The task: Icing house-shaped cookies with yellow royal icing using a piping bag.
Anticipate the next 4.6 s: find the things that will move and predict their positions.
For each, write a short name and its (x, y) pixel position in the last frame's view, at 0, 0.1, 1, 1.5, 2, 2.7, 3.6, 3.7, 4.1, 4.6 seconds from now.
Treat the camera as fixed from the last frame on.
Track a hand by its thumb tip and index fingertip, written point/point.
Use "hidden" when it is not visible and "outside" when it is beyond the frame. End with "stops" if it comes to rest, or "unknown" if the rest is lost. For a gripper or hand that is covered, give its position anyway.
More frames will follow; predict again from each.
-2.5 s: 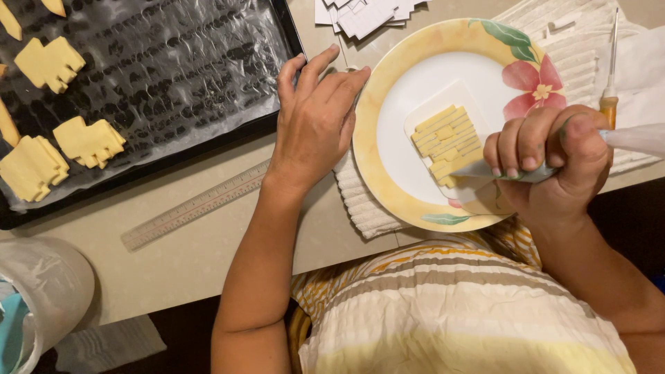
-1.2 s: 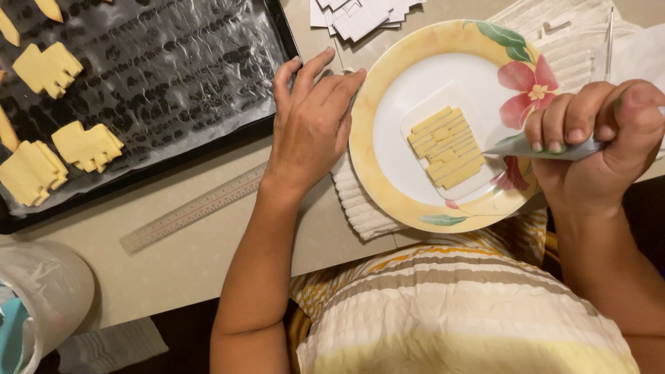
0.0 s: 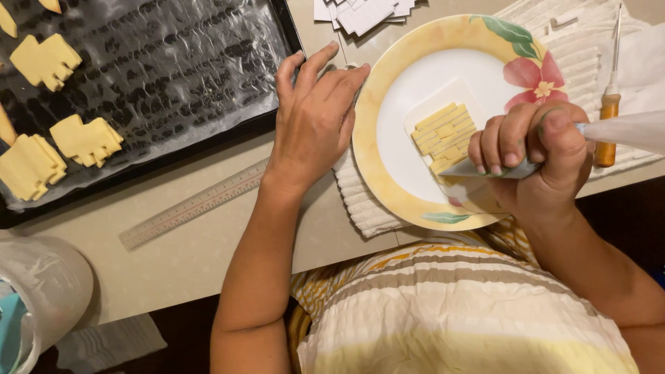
piping bag with grey icing: (532, 158) (535, 157) (571, 146) (585, 137) (565, 176) (543, 171) (580, 155) (584, 153) (588, 154) (552, 180)
right hand: (566, 117)/(540, 166) (569, 114)/(544, 163) (636, 102)/(594, 151) (657, 94)/(609, 142) (636, 134)/(583, 184) (583, 135)/(551, 179) (651, 117)/(606, 165) (660, 117)/(608, 161) (658, 139)/(601, 180) (600, 140)/(564, 184)

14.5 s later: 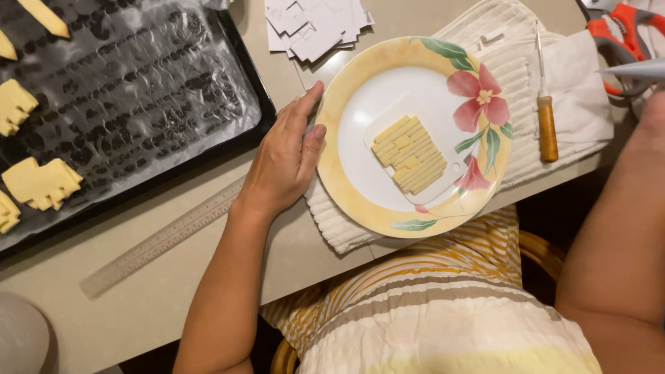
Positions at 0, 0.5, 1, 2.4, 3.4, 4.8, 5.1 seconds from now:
piping bag with grey icing: hidden hidden (614, 106) (502, 70) (486, 89) (452, 109) (439, 115)
left hand: (323, 127)/(317, 83) (328, 128)/(316, 81) (324, 131)/(309, 84) (309, 127)/(307, 86) stops

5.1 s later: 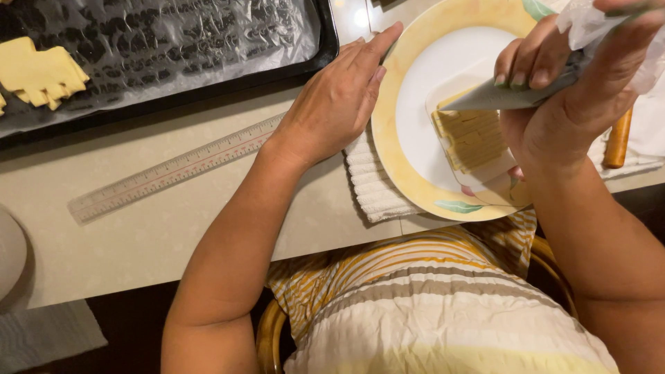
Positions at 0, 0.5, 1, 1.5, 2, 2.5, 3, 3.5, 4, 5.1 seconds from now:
piping bag with grey icing: (542, 87) (546, 91) (544, 97) (543, 91) (543, 96) (545, 101) (545, 109) (546, 117) (547, 123) (555, 144)
right hand: (651, 53)/(593, 35) (653, 52)/(595, 31) (645, 59)/(597, 39) (640, 55)/(588, 40) (639, 60)/(591, 43) (639, 73)/(595, 50) (638, 82)/(599, 54) (641, 91)/(601, 62) (645, 97)/(598, 69) (653, 144)/(571, 151)

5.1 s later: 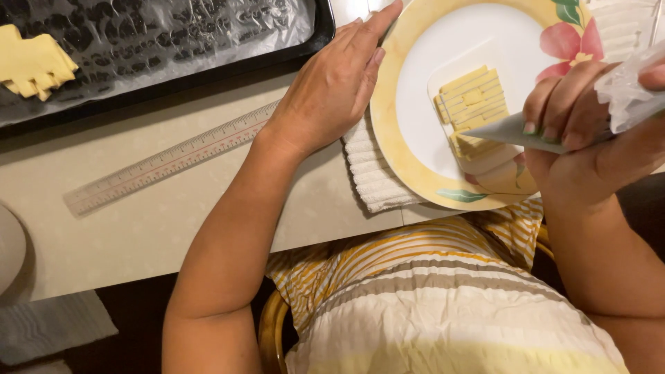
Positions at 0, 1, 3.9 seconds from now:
piping bag with grey icing: (566, 132) (571, 147) hidden
left hand: (381, 55)/(389, 6) (383, 54)/(392, 7) (386, 69)/(401, 15)

